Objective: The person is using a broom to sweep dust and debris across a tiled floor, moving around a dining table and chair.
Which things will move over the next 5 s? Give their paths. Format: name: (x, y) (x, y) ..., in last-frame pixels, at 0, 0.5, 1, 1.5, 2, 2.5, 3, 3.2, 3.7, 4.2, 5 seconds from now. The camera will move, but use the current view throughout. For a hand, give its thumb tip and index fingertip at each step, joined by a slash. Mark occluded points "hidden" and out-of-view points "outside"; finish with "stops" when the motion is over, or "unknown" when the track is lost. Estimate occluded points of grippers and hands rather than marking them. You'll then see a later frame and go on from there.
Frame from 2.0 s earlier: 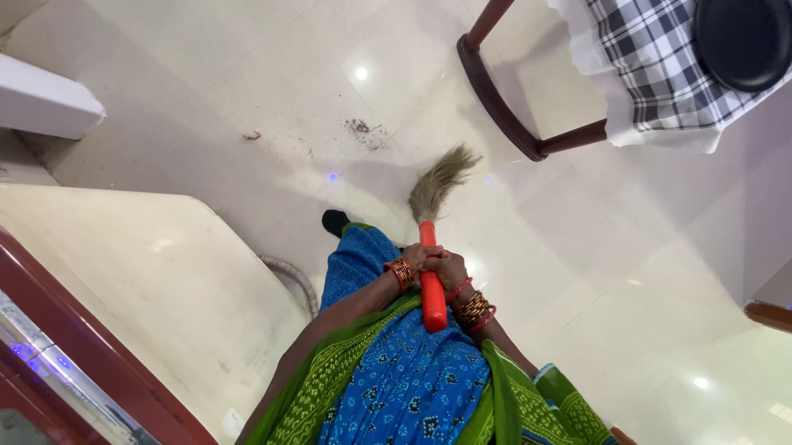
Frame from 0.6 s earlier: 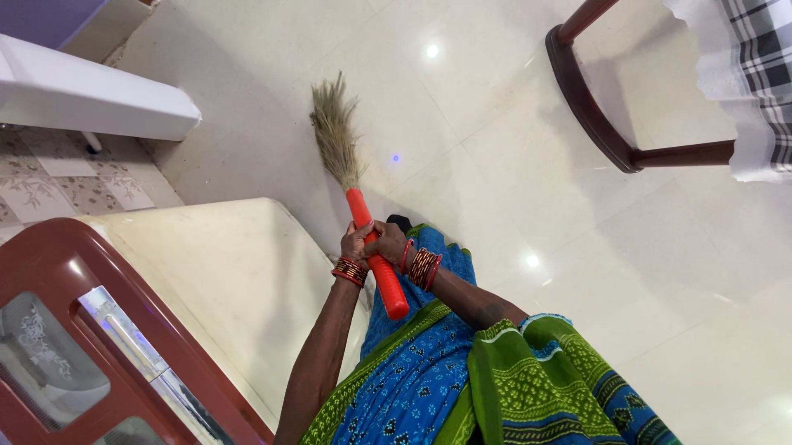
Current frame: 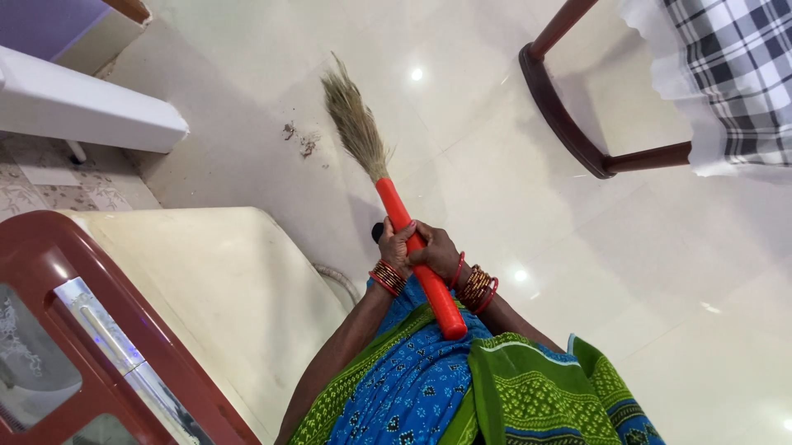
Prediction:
grass broom with red handle: (390, 197) (489, 224) (487, 208) (400, 170) (335, 163) (407, 136) (495, 146) (490, 141) (434, 101) (371, 111) (324, 129)
left hand: (412, 222)/(403, 216) (505, 251)/(494, 236) (504, 230)/(493, 221) (420, 189)/(414, 188) (361, 182)/(357, 181) (426, 171)/(419, 161) (502, 173)/(496, 169) (496, 165)/(491, 165) (442, 128)/(439, 127) (398, 134)/(391, 135) (368, 138)/(355, 134)
right hand: (409, 259)/(398, 228) (491, 282)/(491, 256) (486, 250)/(486, 234) (405, 213)/(401, 199) (351, 204)/(342, 190) (403, 200)/(406, 170) (478, 186)/(483, 170) (475, 175)/(477, 164) (429, 136)/(428, 122) (390, 147)/(382, 135) (360, 174)/(369, 163)

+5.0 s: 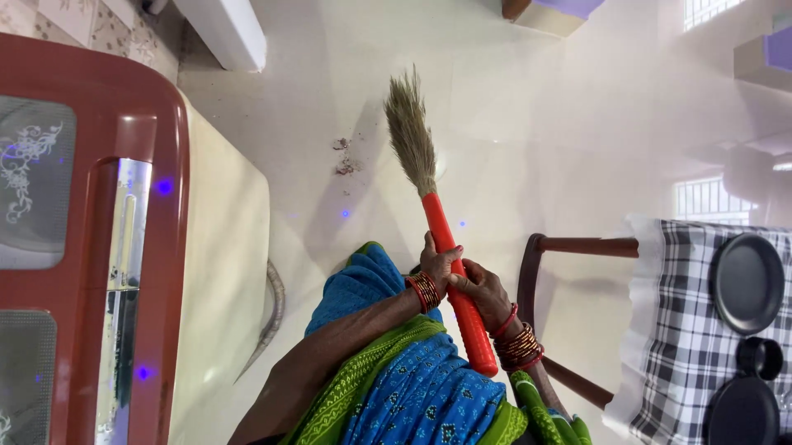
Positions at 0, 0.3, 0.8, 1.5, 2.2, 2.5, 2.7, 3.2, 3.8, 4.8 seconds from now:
grass broom with red handle: (436, 215) (419, 208) (426, 225) (481, 270) (459, 195) (472, 184) (485, 201) (482, 232) (484, 230) (471, 240)
left hand: (459, 246)/(442, 229) (451, 238)/(431, 224) (471, 240)/(441, 237) (520, 264)/(520, 276) (487, 199)/(482, 204) (503, 196)/(495, 197) (523, 220)/(512, 219) (507, 246)/(504, 250) (505, 245)/(494, 248) (489, 249)/(478, 252)
right hand: (452, 278)/(450, 267) (446, 289)/(439, 269) (489, 293)/(469, 273) (560, 296)/(541, 286) (509, 241)/(503, 223) (528, 240)/(520, 219) (554, 266)/(539, 235) (531, 286)/(523, 267) (522, 279)/(512, 274) (480, 250)/(482, 254)

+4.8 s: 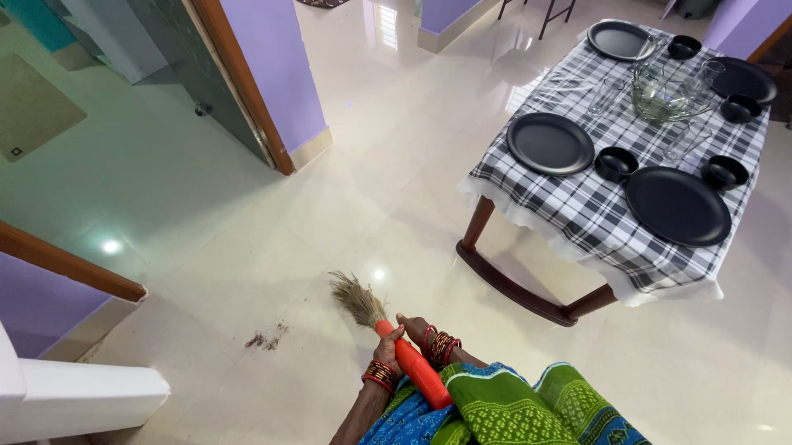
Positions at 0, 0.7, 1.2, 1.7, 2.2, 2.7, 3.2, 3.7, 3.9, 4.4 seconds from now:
grass broom with red handle: (386, 331) (389, 331) (392, 308) (399, 280) (407, 267) (398, 267) (404, 260) (400, 260) (396, 262) (401, 276)
left hand: (401, 322)/(402, 330) (405, 327)/(399, 335) (411, 309)/(409, 316) (421, 283)/(393, 284) (428, 272)/(395, 276) (422, 271)/(391, 270) (428, 267)/(395, 263) (424, 269)/(393, 264) (420, 272)/(390, 267) (422, 284)/(393, 285)
right hand: (399, 330)/(410, 325) (410, 316)/(419, 288) (413, 310)/(416, 277) (429, 280)/(430, 252) (443, 276)/(441, 247) (427, 269)/(435, 244) (434, 269)/(442, 245) (434, 276)/(442, 251) (434, 280)/(441, 257) (420, 279)/(419, 301)

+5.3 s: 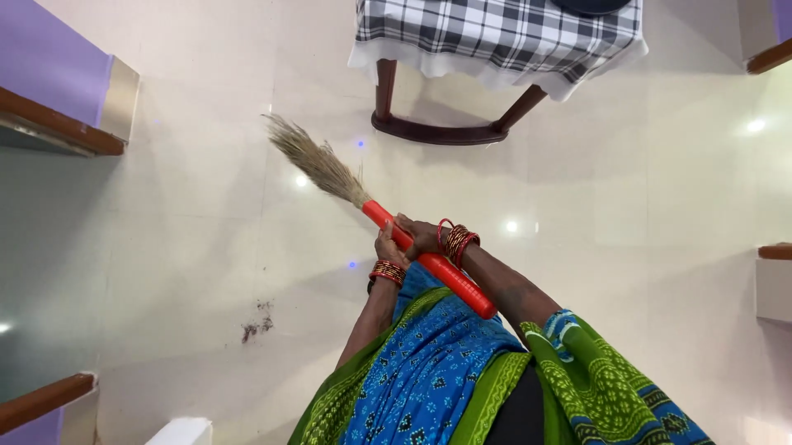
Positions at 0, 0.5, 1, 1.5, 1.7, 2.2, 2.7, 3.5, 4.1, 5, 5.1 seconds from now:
grass broom with red handle: (377, 215) (415, 228) (463, 257) (506, 262) (521, 263) (565, 264) (597, 264) (648, 230) (678, 183) (719, 144) (726, 141)
left hand: (386, 221)/(393, 219) (423, 225)/(424, 232) (467, 262)/(475, 262) (511, 269)/(503, 272) (526, 269)/(517, 273) (564, 271)/(562, 275) (597, 274)/(595, 280) (639, 242)/(638, 249) (673, 195)/(653, 195) (713, 158)/(685, 156) (723, 151)/(690, 150)
right hand: (406, 261)/(391, 222) (446, 271)/(426, 239) (500, 302)/(479, 264) (538, 310)/(521, 271) (551, 310)/(535, 274) (589, 308)/(574, 275) (618, 306)/(606, 278) (667, 262)/(654, 238) (701, 214)/(689, 191) (753, 174)/(734, 153) (757, 169)/(739, 149)

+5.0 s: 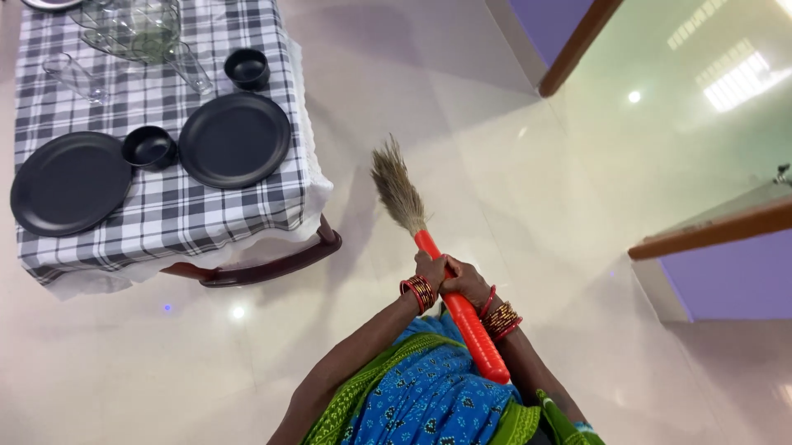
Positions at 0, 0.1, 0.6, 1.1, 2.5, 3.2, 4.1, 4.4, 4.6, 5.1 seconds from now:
grass broom with red handle: (429, 248) (436, 242) (461, 195) (463, 185) (432, 100) (413, 78) outside outside outside outside
left hand: (443, 255)/(429, 254) (449, 245)/(431, 248) (471, 198)/(456, 205) (491, 182)/(450, 187) (456, 92)/(429, 110) (436, 70)/(410, 90) outside/(407, 13) outside/(406, 8) outside/(402, 1) outside
right hand: (442, 286)/(432, 263) (449, 276)/(439, 253) (481, 226)/(467, 200) (487, 212)/(472, 204) (456, 115)/(447, 116) (438, 86)/(427, 88) outside/(423, 6) outside outside outside

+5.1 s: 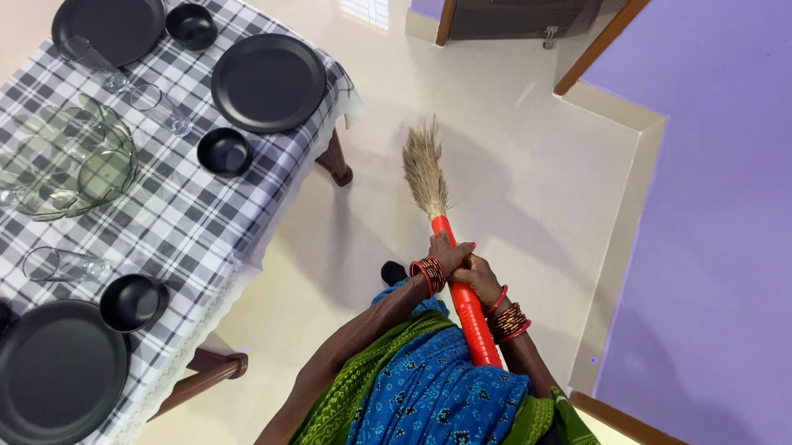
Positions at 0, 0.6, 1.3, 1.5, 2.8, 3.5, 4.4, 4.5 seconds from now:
grass broom with red handle: (444, 236) (447, 173) (430, 147) (425, 128) (430, 62) (430, 63) (435, 81) (439, 87)
left hand: (473, 244)/(451, 243) (476, 177)/(458, 186) (462, 154)/(463, 154) (459, 136)/(457, 133) (450, 48)/(444, 64) (450, 42)/(449, 65) (452, 57)/(438, 86) (453, 61)/(442, 91)
right hand: (455, 276)/(449, 265) (460, 203)/(455, 200) (452, 166)/(448, 169) (453, 141)/(448, 145) (465, 58)/(451, 65) (462, 65)/(453, 72) (469, 77)/(456, 85) (471, 79)/(458, 87)

